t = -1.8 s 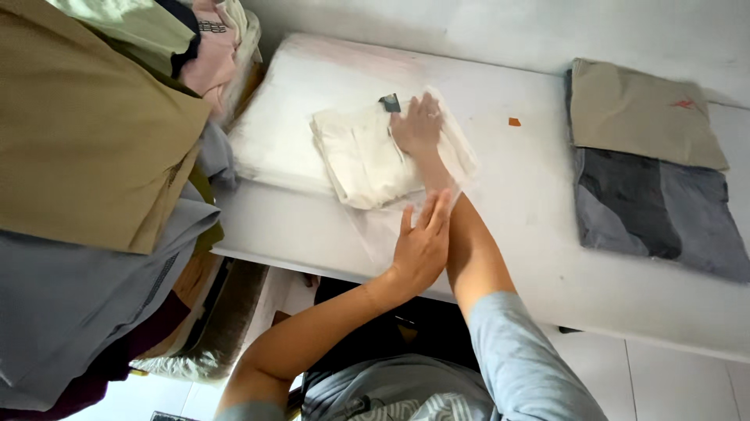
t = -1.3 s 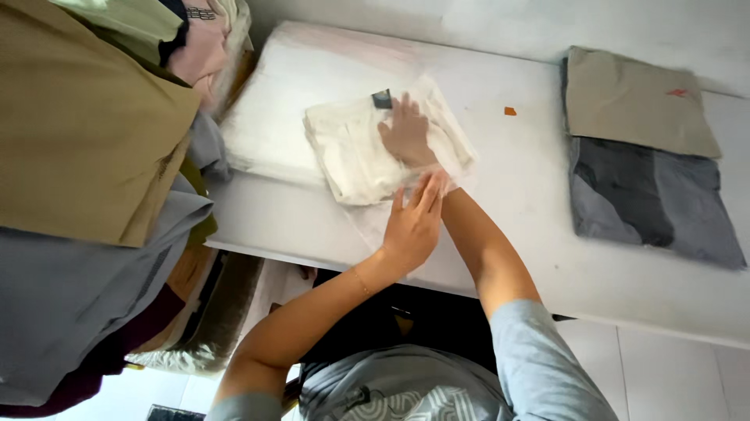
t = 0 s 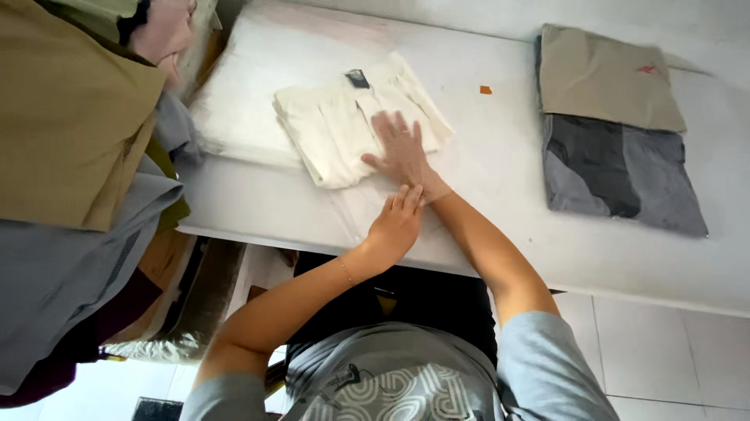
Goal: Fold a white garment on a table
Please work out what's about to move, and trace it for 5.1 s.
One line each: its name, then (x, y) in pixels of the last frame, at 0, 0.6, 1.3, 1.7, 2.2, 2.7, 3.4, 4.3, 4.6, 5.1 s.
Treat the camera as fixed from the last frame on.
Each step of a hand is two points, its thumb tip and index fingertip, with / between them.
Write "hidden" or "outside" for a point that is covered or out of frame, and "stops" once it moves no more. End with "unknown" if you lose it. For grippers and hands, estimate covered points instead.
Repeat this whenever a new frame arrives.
folded white garment: (361, 122) (364, 123) (363, 119) (370, 126) (369, 129) (397, 133) stops
clear plastic bag: (375, 150) (376, 151) (371, 152) (374, 160) (374, 165) (401, 171) (396, 168) stops
left hand: (415, 221)/(422, 195) (415, 231)/(431, 191) (406, 170)/(407, 151) (340, 151)/(331, 131) (383, 128)/(377, 105) (413, 137)/(404, 120) (399, 138)/(377, 114) (400, 138)/(377, 119) (399, 137)/(375, 121) (418, 100)/(407, 77)
right hand: (358, 156)/(371, 120) (350, 184)/(346, 153) (372, 154)/(372, 120) (390, 172)/(408, 141) (388, 137)/(388, 130) (430, 131)/(442, 113) (412, 128)/(426, 107) (411, 129)/(424, 112) stops

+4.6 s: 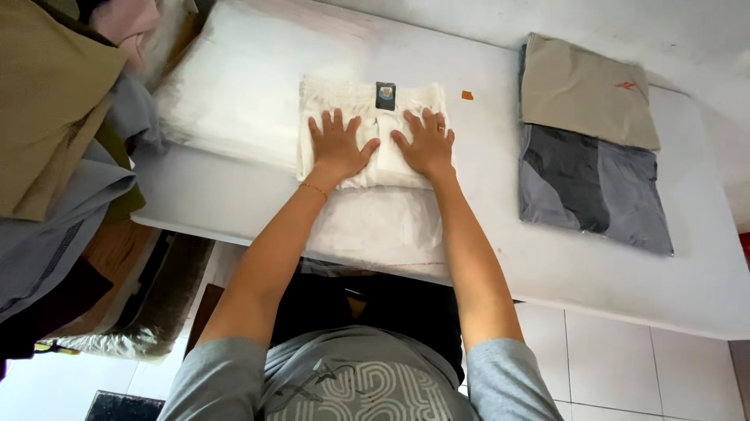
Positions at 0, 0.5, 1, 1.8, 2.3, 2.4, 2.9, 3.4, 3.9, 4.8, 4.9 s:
clear plastic bag: (375, 171) (376, 167) (374, 169) (375, 173) (379, 164) (378, 164) (375, 161) (377, 159) (378, 156) (372, 158) (372, 159)
left hand: (379, 138)/(356, 120) (401, 101)/(391, 77) (399, 121)/(393, 98) (338, 124)/(324, 107) (325, 130)/(285, 119) (326, 139)/(287, 129) (316, 164)/(294, 170) (317, 157)/(301, 161) (321, 154)/(307, 165) (327, 158)/(306, 166) (317, 154)/(300, 165)
right hand: (391, 131)/(407, 115) (395, 133)/(409, 119) (411, 111)/(419, 94) (430, 124)/(453, 106) (442, 169)/(468, 147) (450, 192)/(466, 161) (442, 180)/(459, 181) (441, 171)/(447, 181) (438, 165)/(449, 170) (440, 166)/(447, 168) (452, 166)/(450, 170)

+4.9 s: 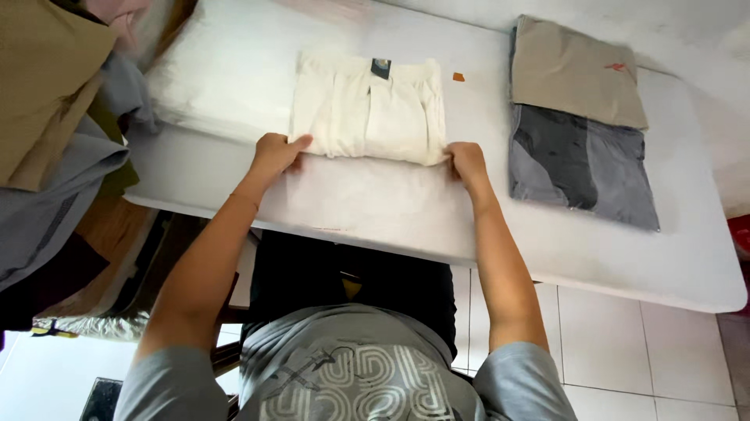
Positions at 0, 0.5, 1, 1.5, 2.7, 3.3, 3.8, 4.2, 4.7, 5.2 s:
clear plastic bag: (367, 143) (370, 145) (367, 144) (368, 144) (367, 119) (369, 121) (369, 138) (368, 121) (368, 113) (370, 112)
left hand: (312, 137)/(295, 149) (354, 137)/(344, 113) (353, 144)/(346, 117) (296, 155)/(296, 163) (299, 148)/(295, 150) (300, 159)/(297, 157) (302, 173)/(300, 171) (298, 140)/(295, 146) (294, 115)/(297, 126) (294, 115)/(297, 129)
right hand: (446, 149)/(444, 154) (391, 135)/(411, 115) (388, 156)/(412, 117) (460, 175)/(434, 171) (453, 143)/(447, 150) (445, 145)/(445, 152) (441, 176)/(439, 176) (447, 158)/(444, 158) (449, 129)/(445, 135) (450, 122)/(444, 133)

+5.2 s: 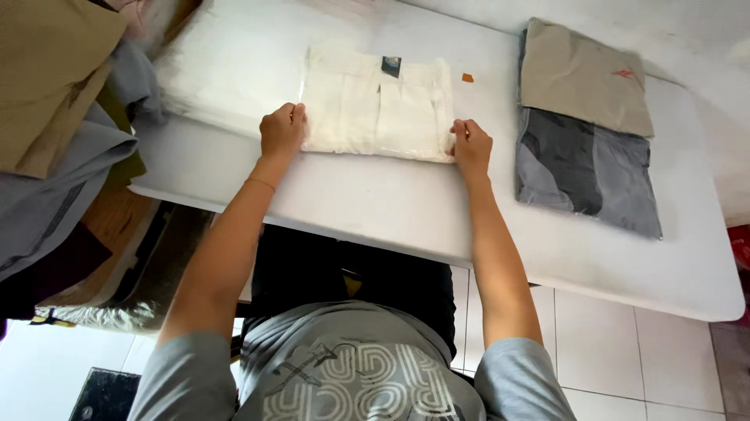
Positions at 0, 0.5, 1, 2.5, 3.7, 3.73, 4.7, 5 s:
left hand: (301, 108)/(303, 123) (301, 109)/(297, 123) (352, 130)/(350, 109) (369, 108)/(362, 84) (367, 109)/(360, 91) stops
right hand: (458, 121)/(451, 132) (451, 122)/(453, 132) (444, 128)/(450, 136) (398, 105)/(417, 82) (396, 105)/(408, 89) stops

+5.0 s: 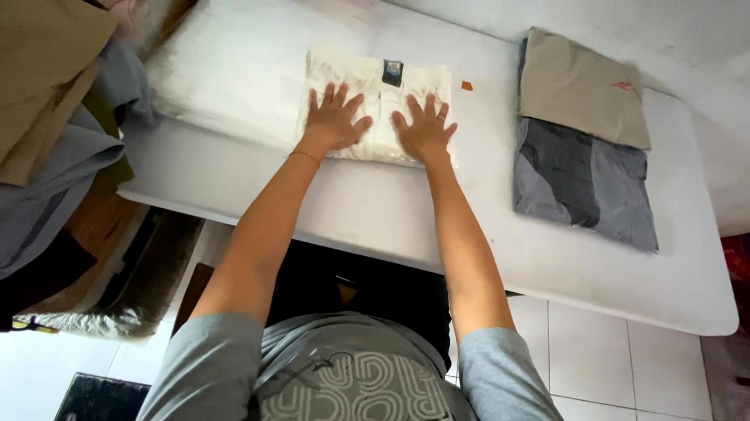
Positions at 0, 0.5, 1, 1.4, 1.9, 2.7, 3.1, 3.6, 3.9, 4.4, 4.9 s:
folded white garment: (379, 110) (376, 117) (375, 137) (376, 133) (376, 135) (377, 134) (377, 135) (377, 134) (383, 123) (395, 128) (382, 152)
clear plastic bag: (379, 112) (376, 119) (375, 139) (376, 135) (376, 138) (377, 136) (377, 138) (377, 137) (383, 126) (395, 128) (382, 152)
left hand: (372, 116)/(360, 97) (367, 130)/(359, 108) (371, 128)/(365, 96) (358, 129)/(355, 104) (356, 134)/(355, 111) (358, 132)/(355, 107) (298, 123)/(311, 126) (291, 176)/(301, 146) (310, 129)/(307, 113) (319, 39)/(307, 81) (328, 121)/(303, 94)
right hand: (394, 110)/(411, 98) (395, 124)/(409, 110) (412, 132)/(420, 107) (405, 135)/(412, 113) (403, 140)/(410, 118) (404, 138)/(412, 114) (471, 143)/(465, 144) (457, 193)/(447, 162) (463, 158)/(458, 143) (493, 102)/(486, 116) (443, 140)/(470, 129)

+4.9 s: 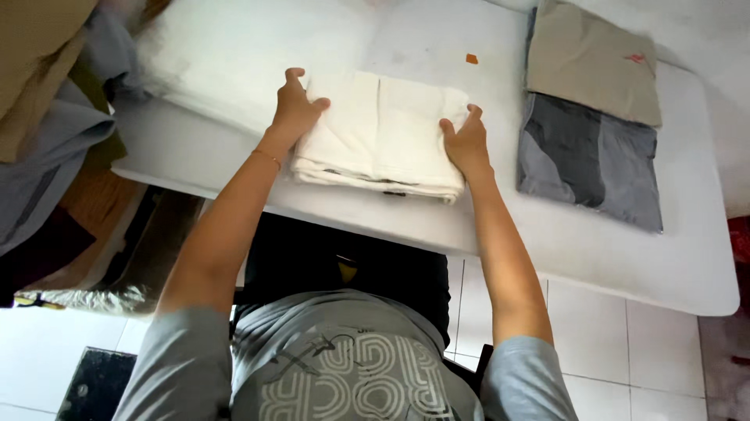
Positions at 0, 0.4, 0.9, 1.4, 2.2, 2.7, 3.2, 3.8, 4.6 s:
left hand: (324, 102)/(298, 73) (317, 107)/(292, 116) (330, 120)/(312, 113) (321, 113)/(312, 90) (332, 110)/(309, 88) (335, 119)/(329, 105) (328, 108)/(293, 97) (330, 116)/(297, 106) (338, 127)/(316, 117)
right hand: (443, 121)/(471, 110) (367, 138)/(368, 125) (408, 126)/(431, 105) (406, 124)/(427, 104) (404, 125)/(425, 104) (407, 124)/(430, 105) (449, 119)/(474, 112) (448, 120)/(468, 117) (448, 119)/(467, 118)

